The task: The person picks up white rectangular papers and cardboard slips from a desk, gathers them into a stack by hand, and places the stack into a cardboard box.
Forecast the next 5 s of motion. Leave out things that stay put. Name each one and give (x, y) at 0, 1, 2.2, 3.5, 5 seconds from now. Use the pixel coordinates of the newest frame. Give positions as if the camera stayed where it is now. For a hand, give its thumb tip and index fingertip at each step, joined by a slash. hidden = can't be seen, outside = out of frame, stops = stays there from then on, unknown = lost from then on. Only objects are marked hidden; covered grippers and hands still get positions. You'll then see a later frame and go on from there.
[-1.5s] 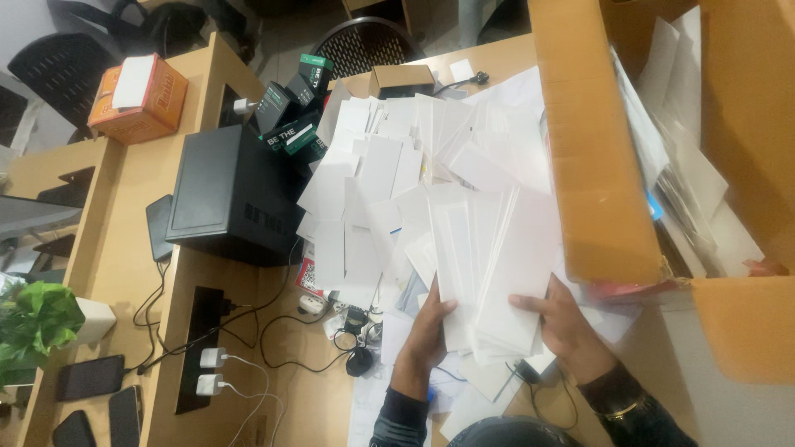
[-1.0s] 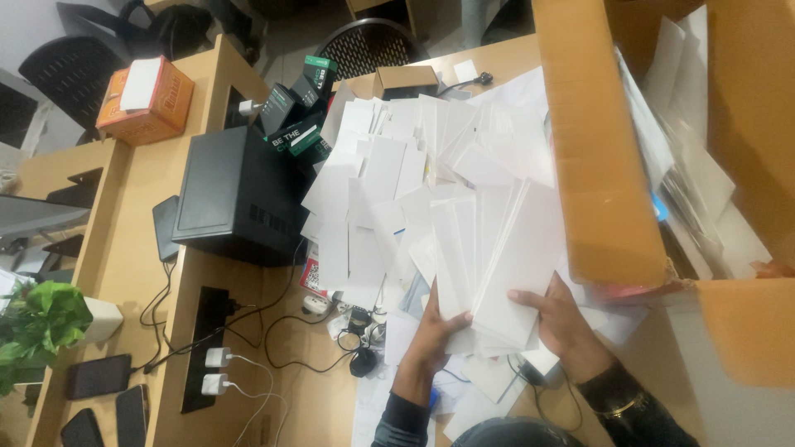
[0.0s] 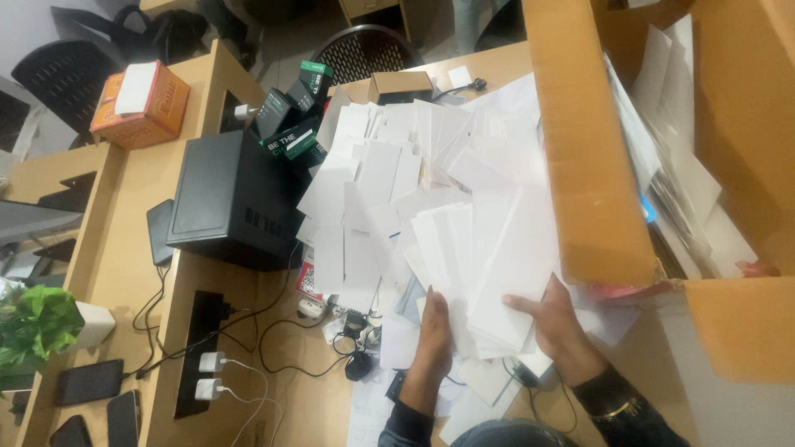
fanned stack of white slips: (491, 271) (493, 231) hidden hidden hidden
bunch of white slips with a blue printed card: hidden hidden (473, 287) (461, 291) (409, 293)
left hand: (445, 293)/(445, 277) (447, 296)/(433, 217) (407, 277)/(405, 267) (455, 310)/(445, 299) (406, 310)/(395, 294)
right hand: (509, 299)/(516, 268) (504, 291)/(503, 252) (490, 278)/(496, 263) (472, 305)/(477, 287) (477, 296)/(493, 286)

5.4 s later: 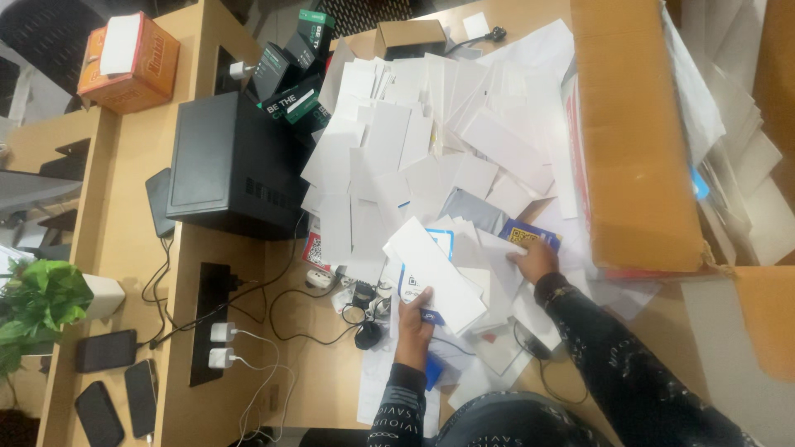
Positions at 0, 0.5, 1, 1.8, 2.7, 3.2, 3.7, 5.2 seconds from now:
bunch of white slips with a blue printed card: (432, 276) (436, 269) (428, 259) (430, 265) (440, 280) (389, 224) (623, 25) (683, 99)
white sheet with green and orange corners: hidden (498, 221) (485, 228) (486, 227) (445, 174) (471, 138) (721, 34) hidden
left hand: (430, 291)/(421, 274) (433, 286)/(423, 268) (426, 280)/(417, 258) (431, 287)/(423, 266) (437, 282)/(428, 261) (411, 234)/(401, 207) (591, 38)/outside (452, 305)/(439, 302)
right hand: (510, 257)/(523, 235) (532, 223)/(540, 220) (516, 253)/(519, 241) (506, 253)/(513, 247) (506, 229)/(502, 214) (522, 228)/(527, 210) (722, 155)/(676, 113) (470, 292)/(495, 268)

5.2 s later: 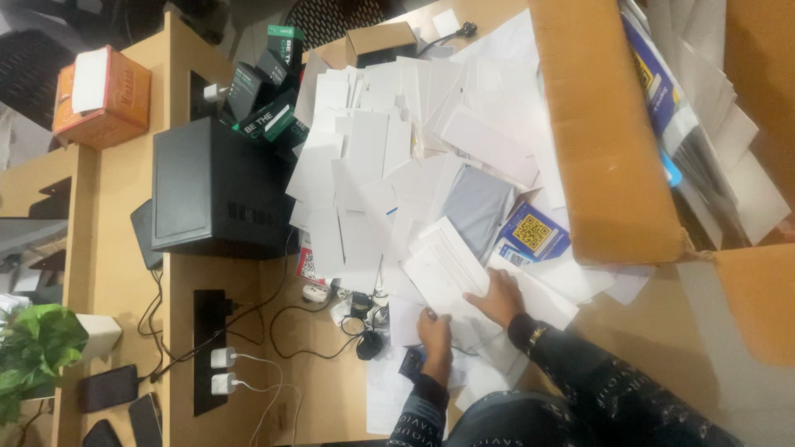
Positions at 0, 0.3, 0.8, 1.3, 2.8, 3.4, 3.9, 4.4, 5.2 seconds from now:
stack of long white slips: (450, 273) (453, 275) (475, 292) (472, 296) (399, 332) (407, 330) (442, 314) (518, 309) (514, 298)
left hand: (449, 309)/(436, 306) (467, 311)/(466, 303) (469, 308)/(460, 301) (449, 294)/(483, 273) (381, 343)/(401, 316) (389, 340)/(397, 308) (424, 333)/(430, 298) (493, 331)/(496, 291) (493, 329)/(478, 280)
right hand: (465, 294)/(489, 268) (458, 303)/(479, 276) (484, 288)/(489, 285) (488, 285)/(478, 289) (413, 343)/(417, 328) (427, 328)/(433, 310) (471, 305)/(471, 291) (558, 300)/(558, 282) (545, 325)/(537, 283)

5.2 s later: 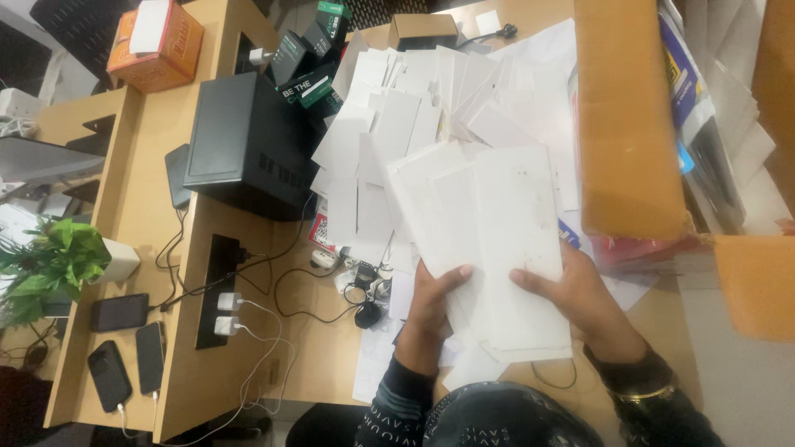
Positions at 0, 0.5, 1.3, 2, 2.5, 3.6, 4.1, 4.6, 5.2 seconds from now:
stack of long white slips: (491, 248) (486, 243) (483, 249) (480, 257) (487, 256) (585, 143) hidden hidden hidden
left hand: (466, 271)/(462, 231) (444, 275)/(453, 248) (447, 267)/(449, 248) (449, 265)/(446, 247) (460, 272)/(451, 248) (454, 255)/(475, 179) (461, 234)/(488, 197) (440, 246)/(448, 236) (460, 282)/(464, 277)
right hand: (515, 273)/(515, 239) (518, 262)/(517, 230) (518, 266)/(512, 236) (519, 261)/(520, 230) (526, 253)/(525, 234) (583, 192)/(578, 162) (536, 216)/(525, 193) (516, 252)/(517, 241) (509, 295)/(530, 266)

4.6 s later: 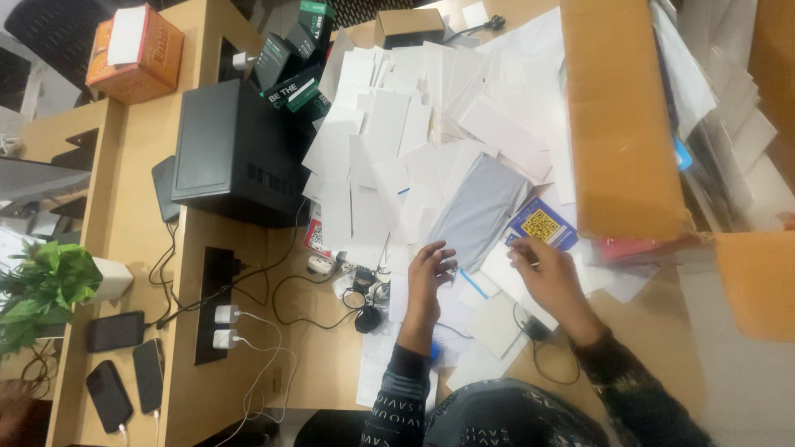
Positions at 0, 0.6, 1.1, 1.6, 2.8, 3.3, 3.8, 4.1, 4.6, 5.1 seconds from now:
single long white slip: (515, 283) (509, 272) (506, 238) (519, 180) (736, 153) stops
grey plastic mailer bag: (479, 211) (479, 211) (479, 211) (479, 211) (474, 202) (484, 223) (472, 235) (470, 233) (472, 218) (451, 200)
left hand: (437, 253)/(444, 242) (459, 286)/(463, 280) (496, 261)/(499, 243) (467, 237)/(467, 202) (455, 245)/(431, 214) (473, 273)/(455, 260) (461, 274)/(454, 270) (478, 279)/(479, 261) (463, 259)/(463, 256) (440, 250)/(446, 242)
right hand: (514, 257)/(515, 246) (509, 296)/(528, 266) (518, 255)/(514, 246) (519, 252)/(514, 244) (492, 254)/(495, 252) (493, 259)/(502, 255) (497, 262)/(496, 259) (479, 247)/(475, 247) (508, 235)/(498, 231) (490, 256)/(491, 241)

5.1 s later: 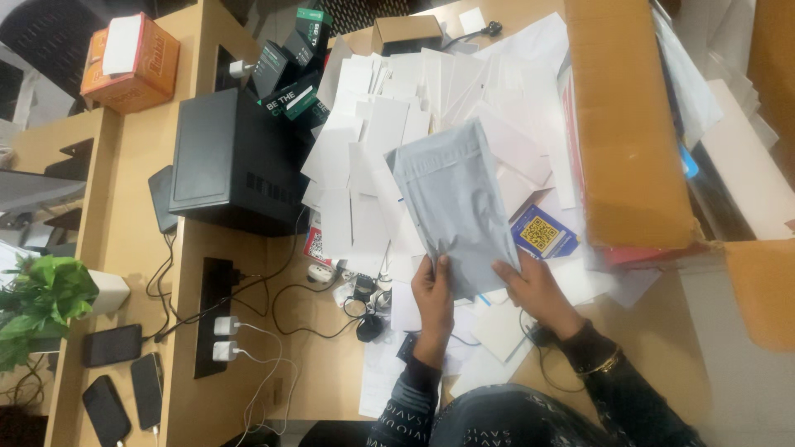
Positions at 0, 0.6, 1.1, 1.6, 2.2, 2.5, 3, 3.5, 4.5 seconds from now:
grey plastic mailer bag: (455, 209) (726, 98) hidden hidden hidden hidden hidden hidden hidden
small fan of white slips: hidden (450, 198) (450, 198) (435, 193) (444, 204) (443, 216) (416, 217) (405, 231) (429, 236)
small blue and pale yellow packet: (455, 273) (455, 273) (450, 261) (444, 239) (444, 239) (444, 239) (468, 280) (501, 244) (777, 149)
left hand: (443, 258)/(450, 250) (443, 252)/(448, 232) (441, 259)/(433, 247) (427, 242)/(388, 228) (448, 243)/(437, 234) (442, 260)/(431, 246) (423, 256)/(413, 247) (420, 267)/(410, 257) (450, 266)/(412, 261)
right hand: (495, 263)/(495, 248) (486, 243)/(503, 188) (502, 246)/(505, 234) (487, 210)/(499, 210) (465, 227)/(475, 220) (471, 253)/(476, 243) (489, 264)/(487, 261) (522, 255)/(520, 252) (720, 230)/(744, 200)

